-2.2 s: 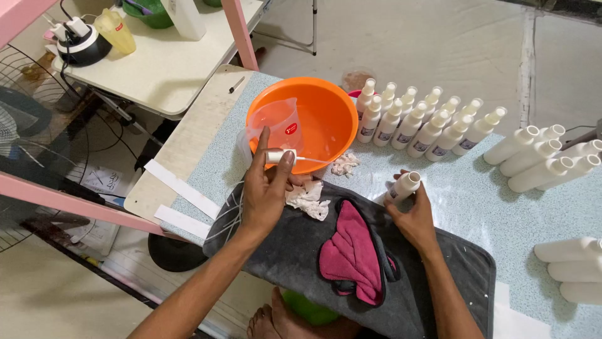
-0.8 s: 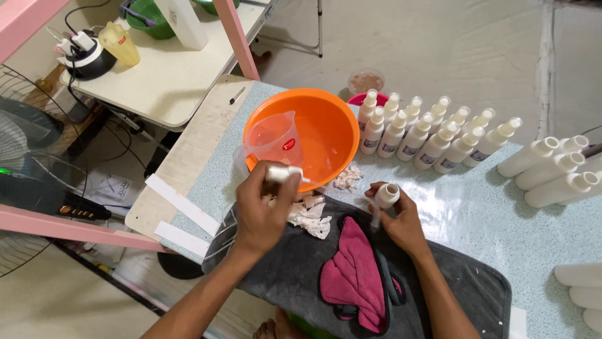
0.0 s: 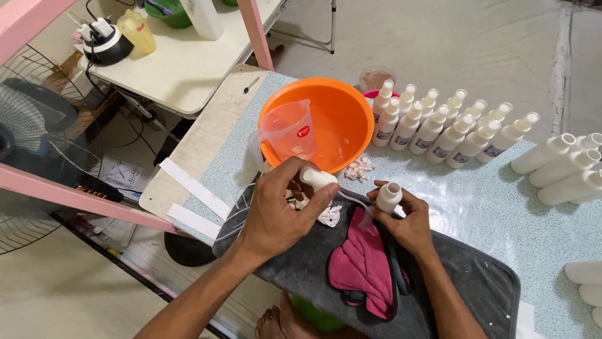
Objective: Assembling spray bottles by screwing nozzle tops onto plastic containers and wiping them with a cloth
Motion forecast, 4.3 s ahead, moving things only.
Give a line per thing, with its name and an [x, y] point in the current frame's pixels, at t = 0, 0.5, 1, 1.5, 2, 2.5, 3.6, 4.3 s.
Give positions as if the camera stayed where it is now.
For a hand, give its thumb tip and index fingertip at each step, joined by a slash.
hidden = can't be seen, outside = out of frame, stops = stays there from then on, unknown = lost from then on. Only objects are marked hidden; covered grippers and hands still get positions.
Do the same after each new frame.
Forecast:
white spray nozzle with tube: [319, 179] [339, 201] [342, 208] [343, 208] [343, 208] [343, 209] [337, 204] [328, 194]
left hand: [336, 188]/[320, 180] [349, 208]/[336, 196] [353, 214]/[342, 200] [356, 215]/[344, 200] [355, 215]/[344, 200] [354, 216]/[344, 202] [349, 210]/[339, 198] [343, 201]/[331, 189]

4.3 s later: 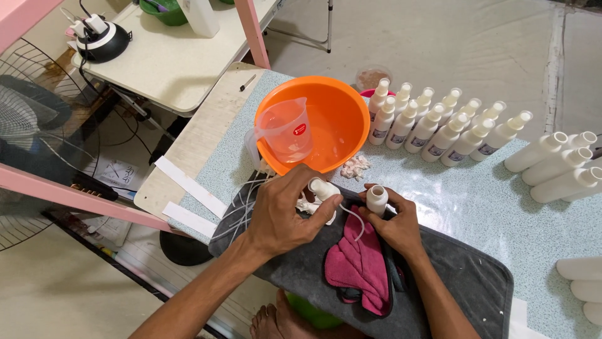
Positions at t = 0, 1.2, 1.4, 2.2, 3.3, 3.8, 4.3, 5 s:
white spray nozzle with tube: [325, 190] [333, 197] [332, 194] [317, 171] [357, 197] [374, 199] stops
left hand: [339, 197]/[327, 185] [345, 203]/[335, 191] [346, 201]/[334, 189] [331, 177]/[319, 161] [363, 206]/[360, 186] [375, 209]/[376, 189] [370, 212]/[378, 194] [368, 207]/[376, 194]
right hand: [361, 209]/[367, 185] [359, 210]/[364, 186] [361, 211]/[364, 185] [359, 211]/[363, 187] [357, 210]/[361, 188] [360, 210]/[363, 191] [359, 213]/[362, 192] [375, 206]/[364, 189]

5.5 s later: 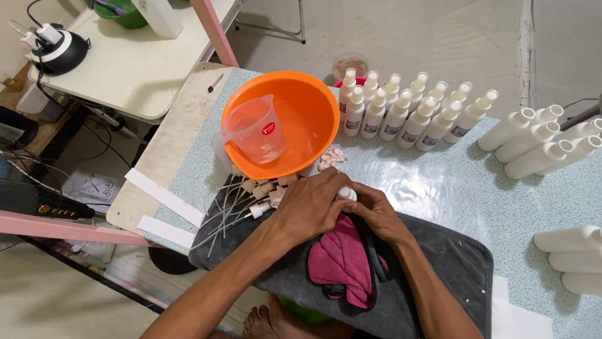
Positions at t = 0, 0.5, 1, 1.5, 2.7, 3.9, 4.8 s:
right hand: [348, 202]/[338, 183] [348, 204]/[336, 188] [346, 205]/[336, 187] [344, 206]/[333, 193] [347, 205]/[336, 189] [342, 207]/[334, 196] [346, 211]/[338, 195]

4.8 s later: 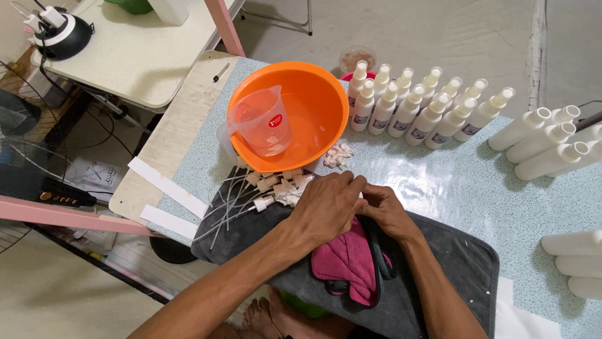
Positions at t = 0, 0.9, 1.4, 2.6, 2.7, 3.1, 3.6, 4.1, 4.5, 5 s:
white plastic bottle with label: hidden hidden hidden hidden hidden hidden hidden [363, 223] [391, 208] [387, 204]
white spray nozzle with tube: [360, 196] [360, 192] [364, 190] [354, 206] [356, 207] [356, 207] [356, 213] [380, 186] [412, 169] [406, 166]
left hand: [363, 201]/[358, 192] [363, 202]/[353, 187] [375, 199]/[358, 186] [376, 203]/[340, 218] [378, 203]/[340, 219] [378, 207]/[340, 216] [379, 212]/[342, 223] [375, 194]/[344, 211] [353, 234]/[352, 217] [343, 226]/[349, 218]
right hand: [352, 208]/[344, 191] [342, 211]/[346, 206] [343, 199]/[347, 200] [349, 220]/[350, 219] [352, 226]/[352, 224] [359, 239]/[355, 233] [351, 209]/[341, 202] [359, 209]/[341, 200] [442, 179]/[357, 166] [425, 171]/[360, 170]

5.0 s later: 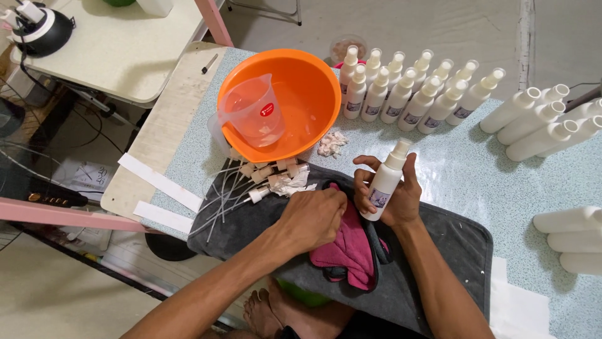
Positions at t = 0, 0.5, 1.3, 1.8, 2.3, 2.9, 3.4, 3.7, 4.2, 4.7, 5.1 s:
white plastic bottle with label: [381, 191] [379, 189] [376, 191] [361, 182] [353, 192] [350, 195] [352, 196] [354, 196] [347, 200] [334, 201] [344, 198]
white spray nozzle with tube: [399, 153] [395, 151] [389, 152] [361, 166] [352, 181] [349, 185] [352, 185] [354, 186] [347, 190] [332, 192] [343, 189]
pink and grey cloth: [348, 245] [347, 248] [338, 239] [345, 237] [340, 240] [340, 241] [342, 244] [345, 244] [340, 243] [337, 238] [336, 237]
left hand: [338, 215]/[344, 207] [333, 224]/[341, 209] [335, 187]/[337, 180] [355, 187]/[351, 180] [356, 201]/[349, 183] [359, 200]/[349, 189] [361, 205]/[347, 191] [362, 209]/[354, 192] [357, 208]/[349, 190] [352, 189]/[348, 185] [356, 206]/[352, 186]
right hand: [418, 156]/[353, 158] [412, 156]/[356, 156] [402, 167]/[354, 148] [388, 179]/[340, 145] [369, 195]/[333, 164] [344, 202]/[336, 186] [350, 202]/[337, 186] [357, 191]/[338, 177] [355, 190]/[331, 179] [372, 173]/[330, 178] [373, 179]/[336, 187]

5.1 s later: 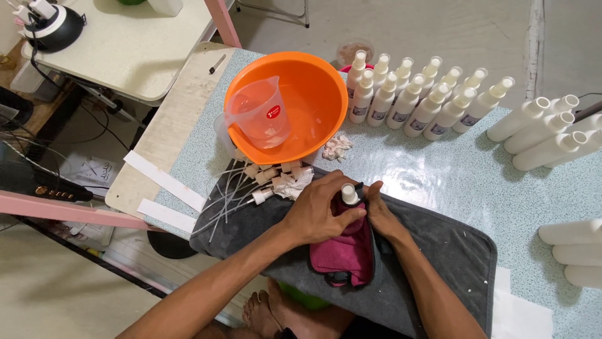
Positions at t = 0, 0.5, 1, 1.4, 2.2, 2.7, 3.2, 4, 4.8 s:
white plastic bottle with label: [350, 202] [349, 200] [350, 202] [350, 201] [351, 195] [356, 195] [366, 197] [364, 196] [368, 203]
white spray nozzle with tube: [349, 193] [348, 191] [349, 193] [349, 192] [349, 184] [356, 183] [370, 180] [366, 179] [369, 191]
left hand: [363, 211]/[359, 190] [362, 205]/[361, 183] [362, 210]/[353, 189] [364, 212]/[354, 191] [364, 204]/[349, 194] [362, 206]/[357, 197] [362, 212]/[360, 205] [364, 207]/[359, 197] [379, 216]/[369, 203]
right hand: [379, 184]/[341, 191] [354, 180]/[341, 181] [361, 170]/[353, 169] [362, 170]/[365, 196] [368, 173]/[355, 200] [372, 174]/[350, 188] [386, 174]/[365, 183] [381, 167]/[353, 169] [369, 174]/[334, 162]

